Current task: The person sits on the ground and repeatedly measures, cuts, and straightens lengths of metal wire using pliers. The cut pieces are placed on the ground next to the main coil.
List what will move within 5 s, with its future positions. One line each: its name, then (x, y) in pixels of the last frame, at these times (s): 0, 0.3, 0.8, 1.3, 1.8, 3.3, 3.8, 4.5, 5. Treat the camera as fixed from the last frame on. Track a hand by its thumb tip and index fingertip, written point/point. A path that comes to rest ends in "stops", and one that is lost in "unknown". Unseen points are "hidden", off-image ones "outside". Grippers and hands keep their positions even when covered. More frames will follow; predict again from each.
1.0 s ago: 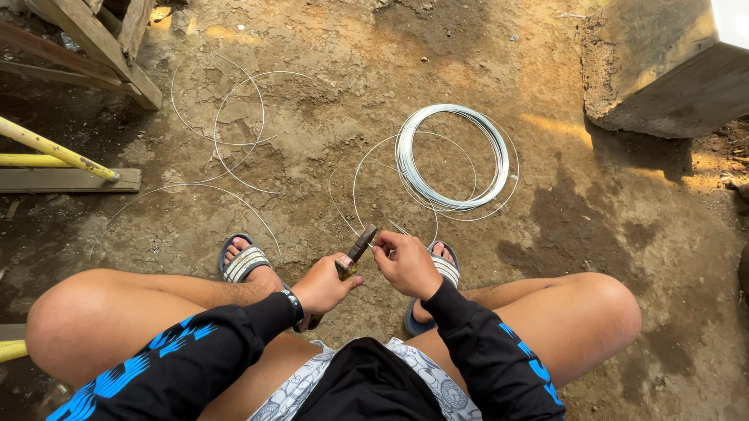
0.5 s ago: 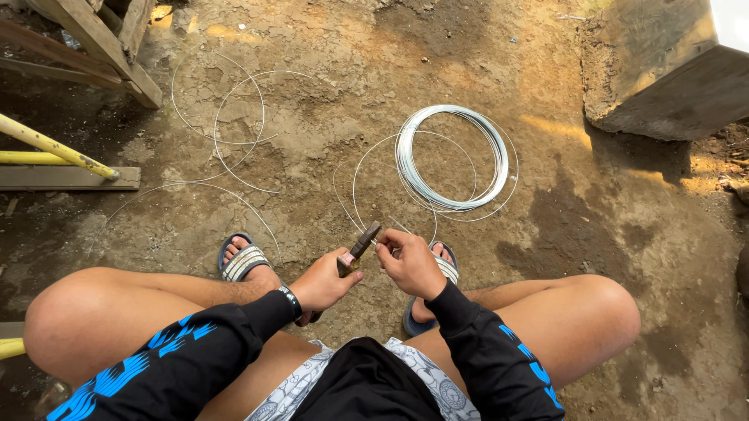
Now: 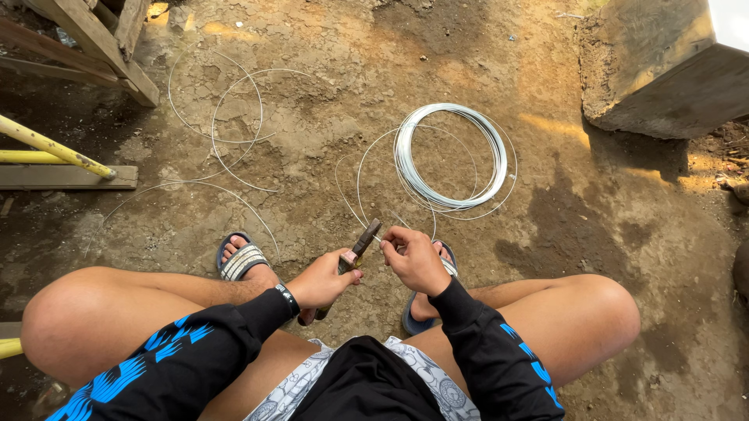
pliers with yellow-green handles: (348, 263) (348, 262) (349, 261) (349, 261) (345, 258) (347, 279) (332, 290) (345, 300) (345, 300)
thin curved length of wire: (337, 181) (338, 181) (336, 181) (336, 181) (338, 199) (333, 177) (361, 176) (332, 172) (330, 174)
looped length of silver wire: (383, 137) (380, 140) (380, 138) (380, 138) (379, 139) (379, 129) (402, 133) stops
left hand: (360, 273)/(358, 264) (361, 273)/(358, 265) (362, 272)/(360, 267) (364, 272)/(352, 271) (363, 270)/(353, 272) (359, 287)/(345, 269) (348, 293)/(343, 270) (423, 207)/(420, 204) (421, 207)/(415, 210)
right hand: (382, 243)/(383, 248) (383, 242)/(383, 247) (382, 242)/(383, 247) (380, 243)/(382, 247) (379, 243)/(381, 247) (465, 197)/(461, 199) (453, 203)/(448, 204) (425, 211)/(419, 211) (425, 214)/(417, 213)

